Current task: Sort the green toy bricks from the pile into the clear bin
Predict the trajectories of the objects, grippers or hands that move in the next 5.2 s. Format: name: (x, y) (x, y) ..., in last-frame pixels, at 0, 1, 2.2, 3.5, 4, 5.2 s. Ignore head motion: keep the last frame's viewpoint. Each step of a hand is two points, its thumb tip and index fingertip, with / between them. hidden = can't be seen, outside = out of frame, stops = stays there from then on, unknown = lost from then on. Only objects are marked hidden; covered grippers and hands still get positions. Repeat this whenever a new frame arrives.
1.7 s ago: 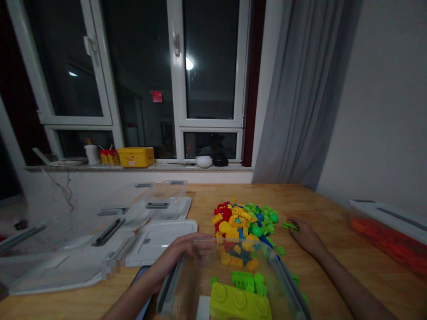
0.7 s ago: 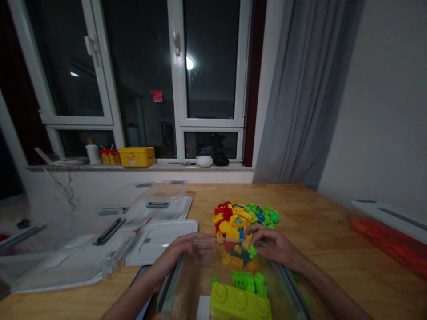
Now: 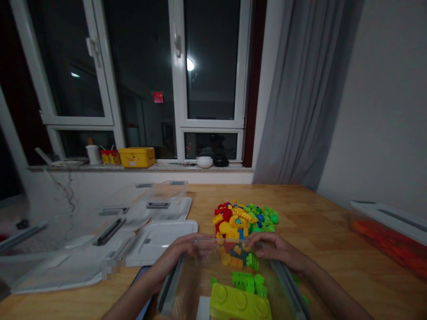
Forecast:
flat green toy brick: (252, 261) (247, 275) (247, 275) hidden hidden hidden
green toy ball: (274, 219) (275, 225) (266, 224) (217, 282) stops
right hand: (258, 256)/(250, 250) (278, 229)/(278, 215) (262, 227)/(262, 224) (255, 255)/(252, 250) (278, 224)/(277, 219) (268, 218)/(266, 215)

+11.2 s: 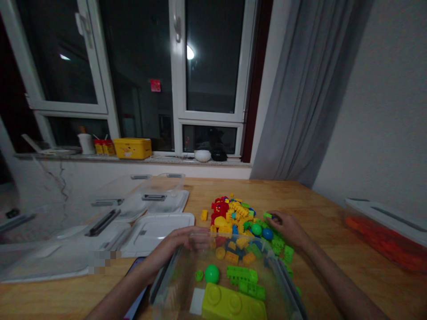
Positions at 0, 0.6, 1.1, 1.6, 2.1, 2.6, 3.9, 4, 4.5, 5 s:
small green toy brick: (268, 216) (268, 220) (269, 218) (260, 226) (244, 273) hidden hidden hidden hidden hidden
small green toy brick: hidden hidden hidden hidden hidden hidden (273, 216) (273, 216) (263, 219) (251, 248)
right hand: (268, 219)/(265, 215) (271, 225)/(264, 217) (269, 221)/(266, 214) (263, 225)/(261, 220) (254, 230)/(253, 233) (272, 217)/(271, 219) (273, 218)/(270, 212) (273, 217)/(270, 212) (265, 221)/(262, 215) (255, 251)/(251, 243)

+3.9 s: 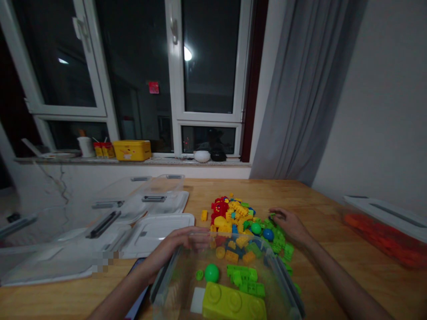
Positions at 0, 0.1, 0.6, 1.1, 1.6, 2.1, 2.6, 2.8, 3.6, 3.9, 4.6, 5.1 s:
small green toy brick: (272, 215) (272, 215) (262, 218) (249, 246) hidden hidden hidden hidden hidden hidden hidden hidden
right hand: (272, 216)/(269, 211) (272, 215)/(269, 211) (263, 219)/(261, 214) (253, 249)/(249, 242) (265, 211)/(262, 210) (285, 217)/(284, 214) (284, 218)/(281, 216) (284, 218)/(281, 216) (283, 217)/(280, 215) (282, 217)/(279, 216) (285, 220)/(277, 218) (285, 218)/(280, 216)

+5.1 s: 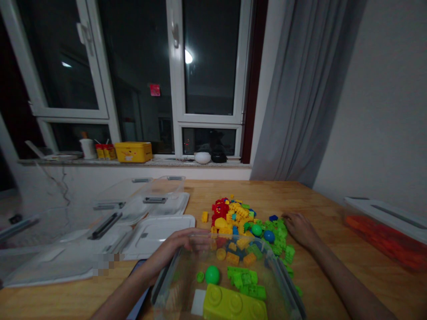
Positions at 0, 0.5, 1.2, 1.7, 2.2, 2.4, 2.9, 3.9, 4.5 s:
long light green toy brick: hidden (283, 220) (282, 220) (261, 214) (245, 260) (243, 279) (243, 279) hidden hidden
right hand: (286, 220)/(281, 217) (285, 220)/(283, 217) (286, 218)/(284, 216) (265, 214)/(264, 209) (248, 258)/(247, 252) (247, 254)/(245, 247) (281, 208)/(279, 209) (288, 226)/(283, 226) (288, 225)/(288, 227)

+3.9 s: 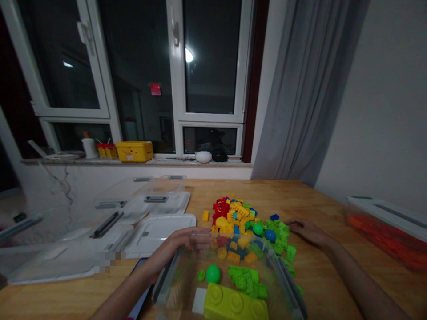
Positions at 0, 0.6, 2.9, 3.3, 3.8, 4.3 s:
right hand: (289, 226)/(284, 225) (290, 224)/(290, 227) (261, 219)/(259, 219) (255, 207)/(253, 203) (251, 205)/(250, 204) (251, 205)/(249, 204)

